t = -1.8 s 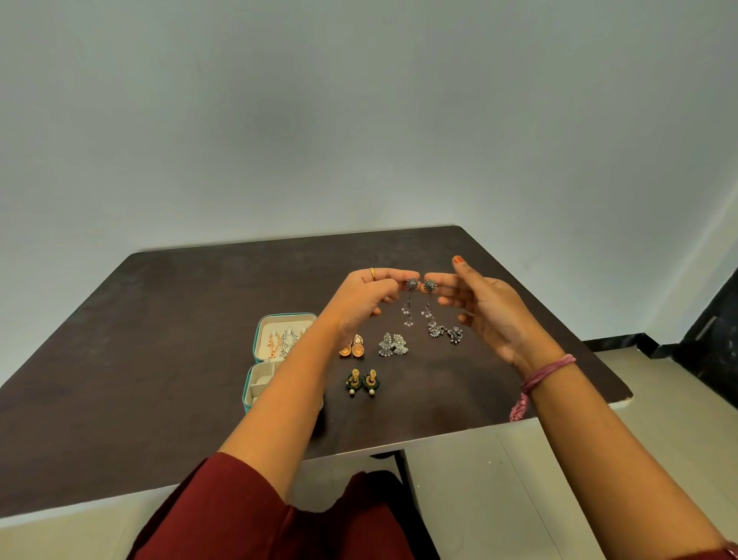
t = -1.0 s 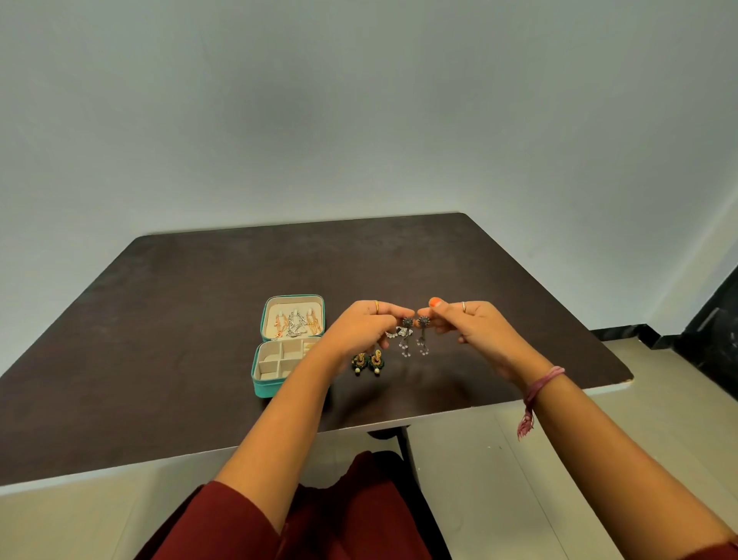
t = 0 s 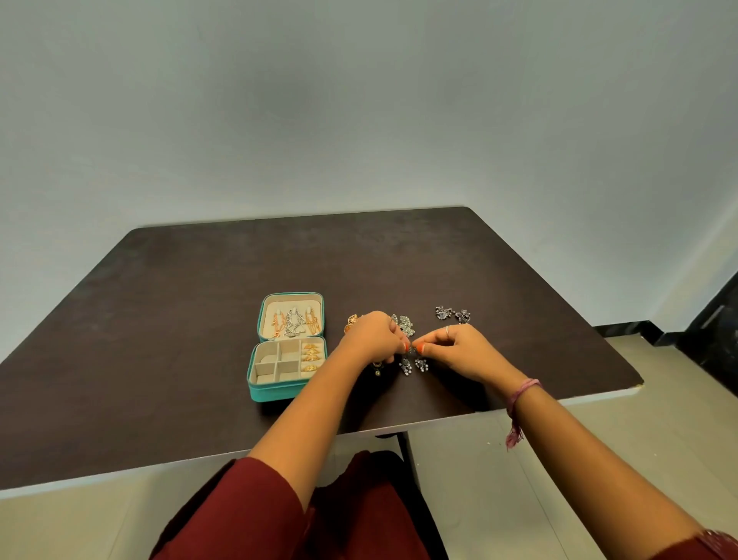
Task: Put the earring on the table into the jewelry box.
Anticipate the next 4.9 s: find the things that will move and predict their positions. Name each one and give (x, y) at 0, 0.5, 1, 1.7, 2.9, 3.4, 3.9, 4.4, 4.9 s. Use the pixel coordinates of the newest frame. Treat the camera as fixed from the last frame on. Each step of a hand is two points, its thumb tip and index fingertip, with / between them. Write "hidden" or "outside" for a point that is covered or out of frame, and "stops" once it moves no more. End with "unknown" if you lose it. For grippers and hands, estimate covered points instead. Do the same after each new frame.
dark silver chain earring: (444, 313) (444, 313) (446, 313) (446, 309) (450, 291) (452, 288) (452, 288) (449, 280) (449, 273)
dark silver chain earring: (461, 316) (462, 315) (464, 314) (465, 304) (472, 293) (471, 301) (465, 297) (472, 292) (451, 297)
left hand: (402, 346)/(406, 348) (405, 309)/(414, 316) (431, 304)/(444, 305) (442, 293)/(448, 294) (447, 284)/(454, 279) (446, 281)/(454, 280) (458, 269)/(461, 267) (450, 262)/(451, 261) (447, 261)/(448, 262)
right hand: (418, 346)/(410, 344) (461, 318)/(453, 312) (469, 310)/(464, 303) (467, 289)/(461, 290) (472, 276)/(467, 270) (463, 278)/(452, 272) (456, 272)/(453, 272) (458, 275)/(453, 272) (455, 278)/(447, 282)

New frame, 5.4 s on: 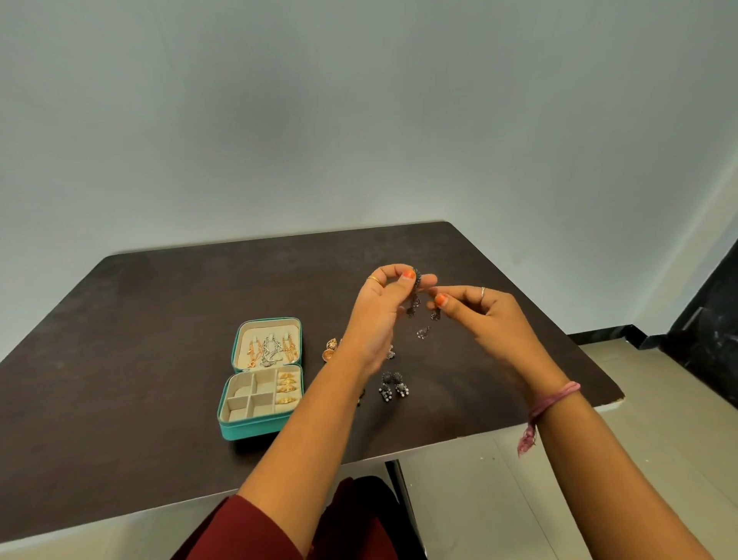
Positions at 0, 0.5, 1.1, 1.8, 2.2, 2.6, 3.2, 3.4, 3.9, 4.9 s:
dark silver chain earring: (414, 293) (415, 297) (412, 285) (419, 290) (409, 294) (411, 290) (410, 295) (410, 306) (418, 317) (431, 360)
dark silver chain earring: (431, 318) (437, 301) (436, 308) (439, 319) (433, 319) (437, 311) (438, 321) (435, 323) (437, 319) (437, 358)
left hand: (412, 273)/(415, 269) (430, 292)/(429, 272) (424, 296)/(428, 270) (430, 284)/(436, 260) (427, 294)/(429, 268) (431, 293)/(426, 263) (433, 294)/(430, 265) (425, 289)/(430, 270) (423, 296)/(430, 289) (429, 340)/(431, 340)
right hand: (437, 299)/(428, 288) (445, 283)/(434, 276) (445, 287)/(436, 287) (446, 300)/(437, 292) (444, 297)/(431, 286) (445, 289)/(433, 282) (439, 304)/(427, 290) (441, 304)/(433, 291) (444, 301)/(437, 290) (437, 340)/(433, 335)

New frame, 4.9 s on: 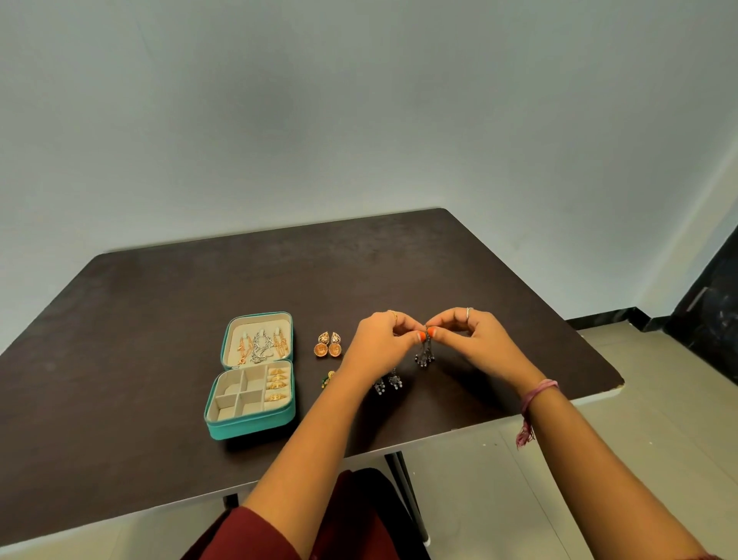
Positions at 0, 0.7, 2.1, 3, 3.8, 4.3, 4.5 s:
orange and gold earring: (322, 344) (322, 344) (321, 345) (288, 306) (205, 357) (208, 415) (214, 427)
orange and gold earring: (334, 344) (334, 344) (333, 344) (304, 312) (240, 349) (235, 377) (233, 385)
left hand: (422, 331)/(425, 330) (414, 341)/(417, 343) (325, 335)/(323, 338) (289, 294)/(296, 287) (206, 348)/(214, 337) (213, 399)/(210, 397) (219, 412)/(212, 415)
right hand: (430, 330)/(426, 325) (429, 336)/(422, 338) (337, 331)/(335, 337) (316, 298)/(307, 296) (251, 337)/(252, 327) (247, 369)/(248, 359) (246, 376)/(247, 365)

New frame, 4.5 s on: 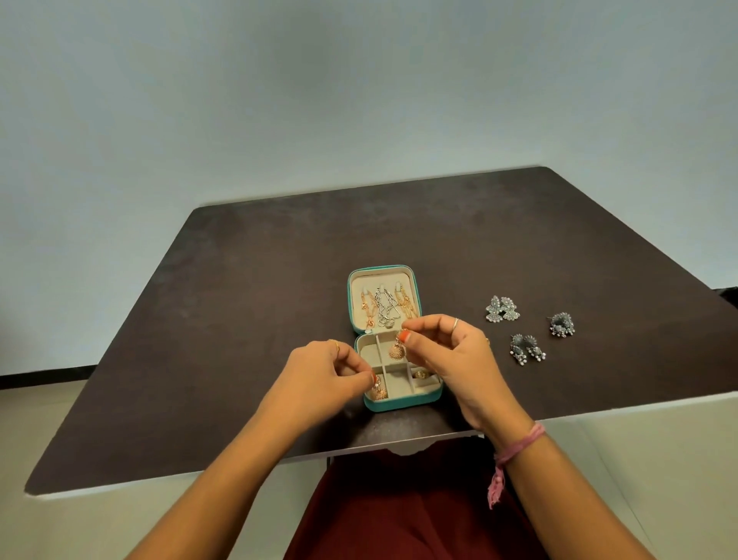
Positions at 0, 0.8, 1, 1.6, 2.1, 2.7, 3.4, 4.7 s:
orange and gold earring: (397, 348) (378, 371) (376, 373) (375, 381) stops
green and gold earring: (467, 349) (467, 349) (467, 349) (467, 349) (467, 349) (467, 349) (468, 353) (408, 307)
green and gold earring: (486, 351) (486, 351) (486, 351) (486, 351) (486, 351) (486, 351) (485, 353) (454, 305)
left hand: (373, 372)/(369, 375) (368, 380)/(375, 379) (368, 380)/(373, 372) (376, 373)/(378, 368) (367, 371)/(381, 371) (368, 323)/(378, 322) (476, 336)/(466, 333) (400, 313)/(414, 289)
right hand: (402, 339)/(402, 328) (383, 363)/(375, 347) (384, 365)/(373, 349) (380, 382)/(373, 363) (382, 374)/(378, 365) (427, 376)/(412, 371) (482, 343)/(478, 334) (461, 308)/(447, 286)

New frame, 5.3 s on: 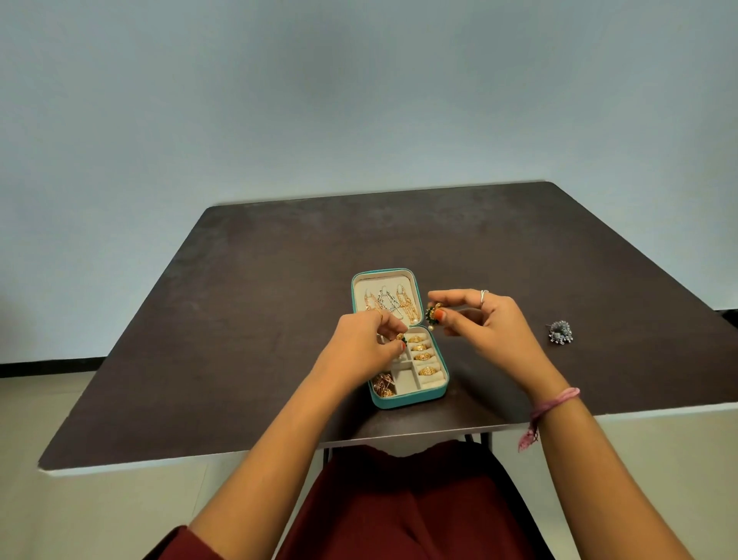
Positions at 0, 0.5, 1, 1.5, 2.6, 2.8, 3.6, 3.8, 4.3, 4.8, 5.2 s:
green and gold earring: (432, 314) (432, 320) (431, 326) (411, 332) (394, 347) stops
silver fan-shaped earring: (508, 314) (508, 314) (508, 314) (508, 314) (508, 314) (508, 314) (508, 314) (508, 314) (508, 314) (512, 317) (513, 296)
left hand: (403, 341)/(407, 329) (407, 356)/(394, 332) (395, 334)/(391, 329) (391, 319)/(387, 314) (363, 322)/(365, 330) (362, 323)/(365, 331) (357, 309)/(357, 320) (366, 284)/(367, 294) (469, 290)/(472, 288) (497, 308)/(494, 308) (492, 296)/(491, 292)
right hand: (439, 314)/(428, 294) (439, 321)/(427, 301) (438, 324)/(427, 305) (417, 330)/(407, 312) (392, 340)/(379, 332) (392, 336)/(379, 332) (427, 319)/(420, 314) (465, 305)/(459, 302) (514, 302)/(508, 299) (506, 308)/(501, 307) (506, 288)/(500, 285)

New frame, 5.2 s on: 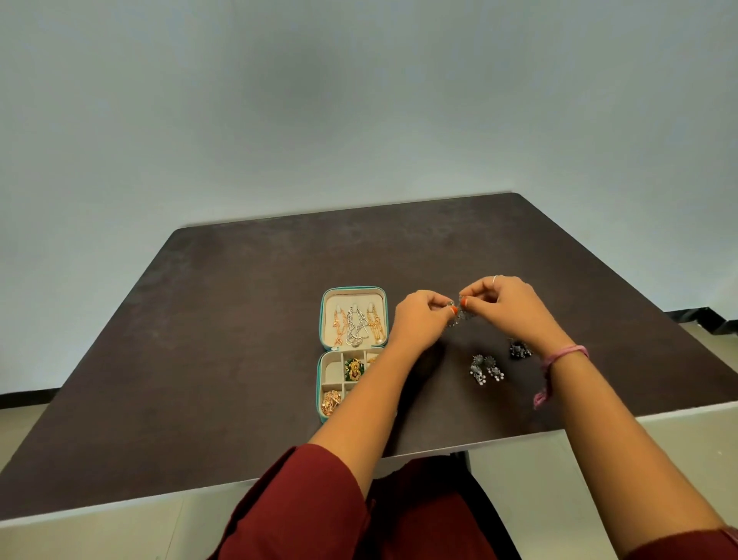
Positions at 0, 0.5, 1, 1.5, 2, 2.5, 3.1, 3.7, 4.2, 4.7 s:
silver fan-shaped earring: (454, 318) (425, 292) (355, 342) (355, 365) (355, 385) (355, 404) stops
silver fan-shaped earring: (468, 312) (452, 286) (417, 310) (399, 331) (396, 338) (362, 387) (354, 399) stops
left hand: (452, 310)/(452, 307) (415, 302)/(430, 280) (353, 340)/(357, 330) (354, 378)/(352, 380) (359, 393)/(351, 380) (314, 337)/(325, 343) (298, 351)/(302, 350) (292, 352)/(297, 351) stops
right hand: (465, 303)/(459, 300) (454, 273)/(443, 266) (423, 298)/(412, 290) (403, 319)/(392, 309) (403, 329)/(391, 318) (366, 374)/(357, 365) (352, 389)/(344, 384) (353, 386)/(343, 388) (350, 384)/(343, 385) (356, 374)/(349, 372)

